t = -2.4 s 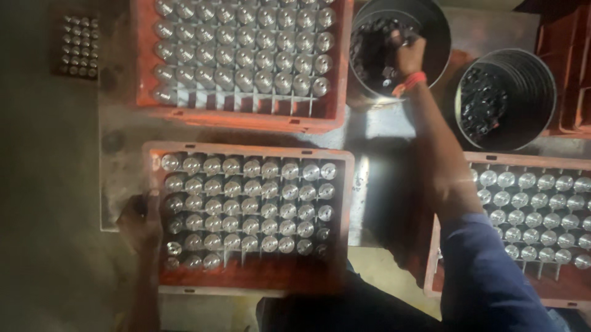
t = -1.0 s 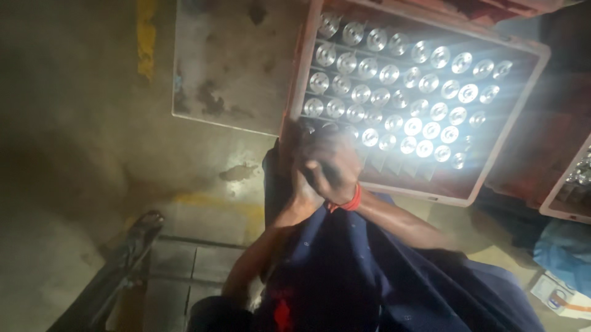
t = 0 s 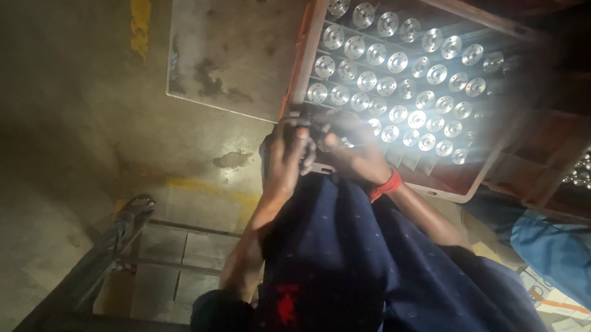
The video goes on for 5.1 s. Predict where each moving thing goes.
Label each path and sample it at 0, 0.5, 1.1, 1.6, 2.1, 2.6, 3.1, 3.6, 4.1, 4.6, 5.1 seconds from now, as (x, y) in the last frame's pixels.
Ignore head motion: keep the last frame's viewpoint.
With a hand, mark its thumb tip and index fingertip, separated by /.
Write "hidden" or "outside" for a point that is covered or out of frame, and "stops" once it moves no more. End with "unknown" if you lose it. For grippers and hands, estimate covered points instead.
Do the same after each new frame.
handful of small dark rings: (305, 148) (312, 142) (288, 138) (325, 137) (303, 136) (298, 134) (296, 135) (334, 134) (333, 126) (332, 123) (312, 97)
left hand: (302, 130)/(306, 125) (315, 124)/(311, 115) (289, 118)/(302, 123) (340, 128)/(332, 126) (301, 118)/(309, 120) (306, 118)/(316, 124) (298, 118)/(309, 122) (350, 132)/(359, 116) (335, 123)/(357, 104) (347, 131)/(349, 115) (329, 95)/(331, 90)
right hand: (323, 138)/(318, 123) (323, 146)/(327, 128) (337, 152)/(327, 141) (344, 147)/(346, 132) (348, 154)/(342, 135) (373, 160)/(368, 138) (368, 148)/(353, 128) (378, 123)/(372, 102) (390, 142)/(385, 125) (381, 146)/(374, 122) (382, 144)/(375, 129)

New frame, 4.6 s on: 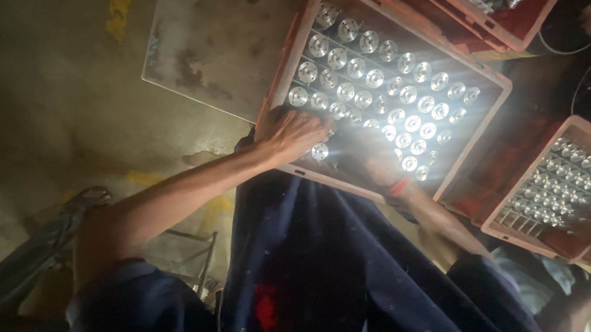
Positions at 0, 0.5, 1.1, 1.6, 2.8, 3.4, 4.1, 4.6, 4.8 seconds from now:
handful of small dark rings: (307, 132) (291, 102) (269, 127) (244, 121) (276, 133) (273, 123) (283, 110) (273, 117) (288, 111)
left hand: (321, 140)/(324, 126) (307, 102)/(310, 98) (273, 108)/(285, 113) (255, 107)/(263, 111) (271, 109)/(279, 110) (266, 98)/(280, 104) (287, 92)/(291, 82) (268, 96)/(275, 92) (283, 94)/(287, 90)
right hand: (351, 159)/(347, 136) (352, 157)/(348, 142) (319, 147)/(317, 134) (296, 133)/(294, 112) (308, 110)/(311, 93) (326, 95)/(327, 83) (326, 94)/(333, 82) (329, 64)/(336, 51) (322, 105)/(330, 98)

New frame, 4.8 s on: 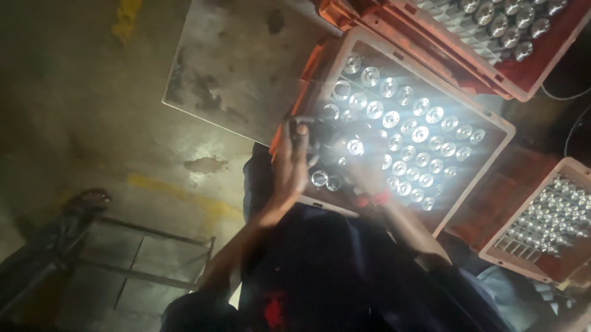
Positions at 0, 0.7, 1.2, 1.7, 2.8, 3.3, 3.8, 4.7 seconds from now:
handful of small dark rings: (306, 143) (309, 145) (288, 147) (319, 168) (302, 161) (329, 173) (322, 166) hidden
left hand: (303, 128)/(305, 122) (304, 121)/(307, 115) (278, 123)/(290, 129) (326, 151)/(329, 148) (312, 152)/(311, 142) (337, 173)/(337, 148) (302, 151)/(321, 144) (304, 170)/(317, 142)
right hand: (337, 136)/(344, 129) (331, 139)/(337, 129) (348, 65)/(348, 57) (332, 169)/(322, 159) (336, 183)/(341, 163) (348, 185)/(338, 161) (348, 188)/(347, 169) (362, 187)/(361, 175)

